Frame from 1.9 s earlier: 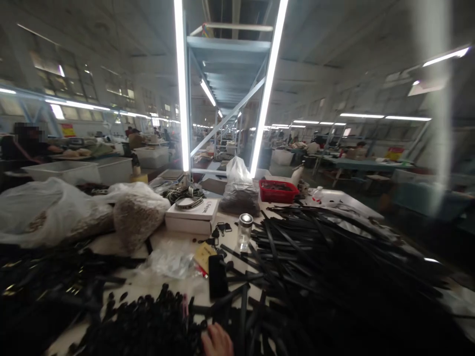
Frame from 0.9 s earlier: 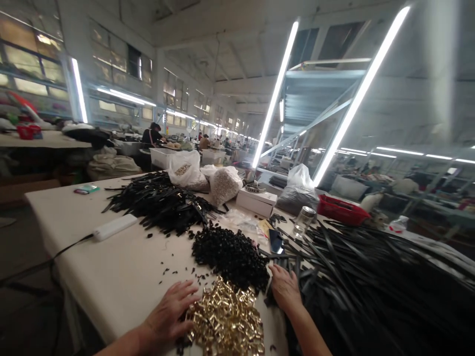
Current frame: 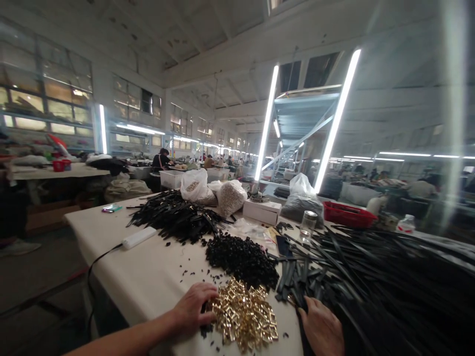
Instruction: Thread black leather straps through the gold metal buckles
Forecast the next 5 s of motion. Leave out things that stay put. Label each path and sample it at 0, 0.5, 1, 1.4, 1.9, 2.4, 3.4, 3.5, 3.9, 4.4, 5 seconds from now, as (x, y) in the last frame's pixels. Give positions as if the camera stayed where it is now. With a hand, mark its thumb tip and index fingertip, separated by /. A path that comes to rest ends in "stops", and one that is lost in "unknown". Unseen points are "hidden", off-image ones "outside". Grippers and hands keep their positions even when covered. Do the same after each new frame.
black leather strap: hidden hidden hidden (320, 305) (276, 282) (253, 298) (250, 279) (246, 268) (272, 309) (256, 309) (259, 306)
left hand: (214, 321)/(218, 300) (215, 319)/(219, 300) (216, 317)/(221, 298) (227, 260)/(228, 252) (236, 261)/(239, 255) (239, 274)/(241, 273) (237, 270)/(237, 269) (236, 271)/(235, 270) (245, 298)/(249, 294) (241, 279)/(242, 286) (246, 286)/(248, 279)
right hand: (305, 308)/(304, 299) (324, 313)/(327, 306) (328, 312)/(322, 301) (318, 304)/(318, 300) (282, 287)/(279, 281) (258, 299)/(254, 289) (255, 300)/(253, 298) (253, 299)/(250, 295) (268, 284)/(259, 307) (253, 300)/(261, 343) (251, 302)/(251, 296)

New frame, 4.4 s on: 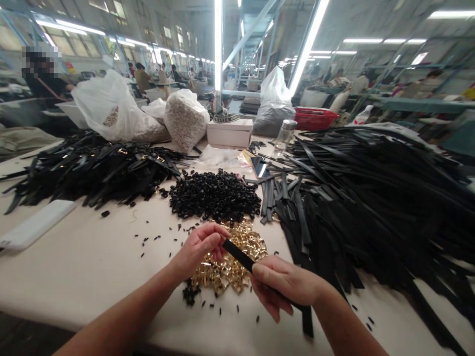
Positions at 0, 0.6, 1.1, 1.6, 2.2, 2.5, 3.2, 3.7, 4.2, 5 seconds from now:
black leather strap: (254, 268) (254, 253) (243, 259) (255, 250) (249, 250) (248, 250) (250, 249) (250, 249) (241, 246) (245, 247)
small black keeper loop: hidden hidden hidden hidden hidden hidden (199, 206) (234, 240) (233, 242) (239, 243)
left hand: (225, 237)/(228, 239) (234, 239)/(233, 223) (235, 245)/(238, 225) (213, 248)/(213, 247) (167, 213)/(168, 212) (177, 210)/(177, 209) (200, 208)/(202, 208) (236, 243)/(238, 241) (233, 239)/(234, 236) (238, 246)/(235, 241)
right hand: (250, 264)/(268, 305) (244, 254)/(242, 246) (239, 259)/(238, 255) (249, 246)/(250, 250) (246, 247)/(247, 251) (244, 248)/(246, 253) (245, 246)/(245, 249) (247, 245)/(246, 248) (245, 249)/(246, 253) (245, 248)/(238, 233)

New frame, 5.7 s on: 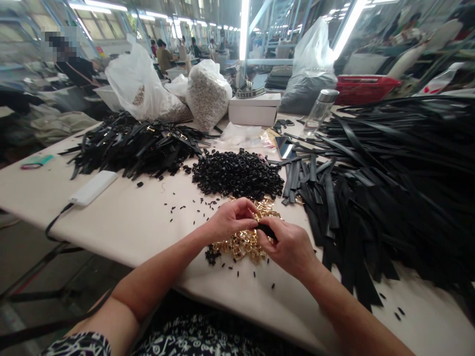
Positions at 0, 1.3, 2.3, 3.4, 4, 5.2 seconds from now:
black leather strap: (267, 231) (267, 230) (273, 223) (269, 225) (278, 224) (277, 223)
gold metal buckle: hidden hidden hidden hidden (248, 200) (256, 209)
left hand: (259, 224)/(256, 215) (259, 219)/(257, 206) (209, 193)/(209, 189) (231, 210)/(234, 210) (250, 194)/(244, 196) (255, 214)/(256, 212)
right hand: (262, 230)/(260, 225) (261, 226)/(257, 221) (267, 222)/(265, 223) (265, 224)/(261, 224) (268, 221)/(266, 220) (267, 220)/(264, 217)

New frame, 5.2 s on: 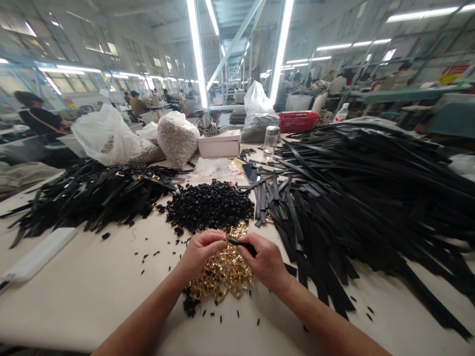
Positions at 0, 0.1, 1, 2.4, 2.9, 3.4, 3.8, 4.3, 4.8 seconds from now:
black leather strap: (249, 248) (248, 250) (249, 250) (248, 253) (245, 257) (244, 260) (243, 264) (247, 257) (247, 257)
gold metal buckle: (228, 238) (227, 239) (226, 239) (227, 246) (225, 248) (224, 252) (221, 262) (229, 247) (225, 249)
left hand: (226, 243)/(229, 240) (225, 241)/(228, 240) (226, 243)/(221, 241) (227, 248)/(225, 239) (226, 245)/(223, 245) (227, 245)/(220, 248) (226, 255)/(221, 257) (233, 253)/(229, 243) (227, 245)/(221, 244)
right hand: (240, 246)/(237, 244) (239, 248)/(236, 246) (240, 247)/(237, 245) (236, 251)/(234, 249) (235, 253)/(234, 252) (232, 258)/(231, 256) (228, 268)/(227, 266) (236, 252)/(233, 249) (233, 255)/(233, 253)

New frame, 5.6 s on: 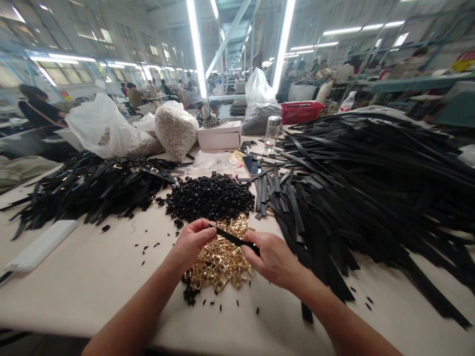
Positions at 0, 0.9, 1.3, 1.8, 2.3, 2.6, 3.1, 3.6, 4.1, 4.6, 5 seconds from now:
black leather strap: (245, 244) (241, 243) (240, 244) (233, 240) (241, 247) (246, 251) (240, 253) (244, 251) (234, 238) (237, 225) (238, 212)
gold metal buckle: (215, 228) (233, 241) (232, 241) (232, 242) (233, 244) (233, 247) (232, 252) (235, 252) (229, 245) (234, 242) (241, 239)
left hand: (217, 231)/(214, 229) (233, 243)/(233, 239) (228, 239)/(227, 237) (230, 242)/(229, 236) (231, 245)/(229, 241) (230, 246)/(232, 238) (235, 264)/(232, 250) (232, 253)/(229, 247) (231, 246)/(228, 248) (235, 246)/(233, 247) (199, 229)/(202, 232)
right hand: (246, 246)/(245, 252) (236, 244)/(235, 250) (234, 245)/(234, 253) (233, 242)/(235, 254) (237, 246)/(245, 258) (237, 249)/(247, 263) (234, 253)/(246, 267) (237, 251)/(250, 263) (242, 236)/(239, 236) (231, 245)/(228, 235) (239, 240)/(235, 238)

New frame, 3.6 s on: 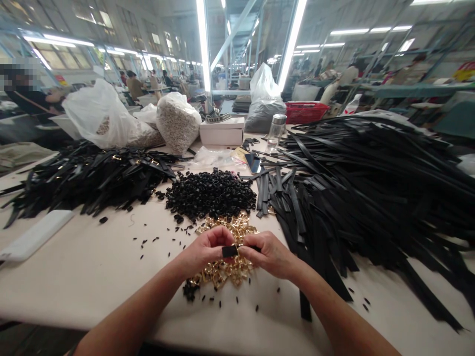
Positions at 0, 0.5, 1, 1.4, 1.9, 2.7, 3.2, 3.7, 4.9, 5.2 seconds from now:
black leather strap: (246, 249) (236, 236) (241, 223) (241, 209) (225, 219) (227, 221) (229, 217) (223, 225) (232, 229) (231, 227)
gold metal buckle: (237, 250) (231, 242) (237, 240) (244, 237) hidden hidden hidden hidden hidden hidden
small black keeper loop: hidden hidden hidden hidden hidden (214, 229) (227, 232) (227, 241) (232, 239) (232, 237)
left hand: (235, 250)/(231, 245) (233, 244)/(230, 245) (238, 244)/(236, 245) (201, 225)/(203, 228) (175, 220)/(182, 215) (223, 235)/(211, 233) (227, 232)/(222, 238) (227, 243)/(228, 239) (231, 238)/(231, 236) (230, 235)/(231, 233)
right hand: (239, 249)/(252, 261) (245, 234)/(242, 234) (234, 243)/(230, 233) (241, 238)/(237, 236) (234, 244)/(234, 252) (235, 244)/(235, 252) (239, 238)/(240, 250) (236, 247)/(242, 257) (237, 244)/(247, 257) (237, 242)/(238, 256)

